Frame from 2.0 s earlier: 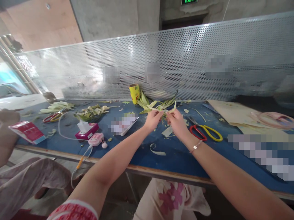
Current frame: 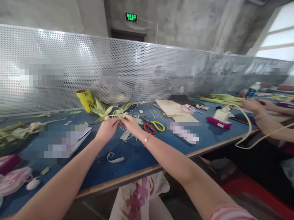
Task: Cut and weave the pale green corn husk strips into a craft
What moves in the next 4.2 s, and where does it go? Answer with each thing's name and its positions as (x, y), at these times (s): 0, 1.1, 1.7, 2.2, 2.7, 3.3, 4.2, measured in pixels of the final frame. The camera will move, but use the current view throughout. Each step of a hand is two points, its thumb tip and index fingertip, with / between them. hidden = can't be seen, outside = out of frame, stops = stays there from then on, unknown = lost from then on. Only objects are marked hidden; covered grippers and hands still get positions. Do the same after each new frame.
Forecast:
left hand: (119, 122)/(120, 125) (120, 119)/(115, 121) (118, 117)/(114, 120) (117, 116)/(114, 119) (119, 115)/(114, 120) (119, 117)/(116, 121) (119, 118)/(117, 122)

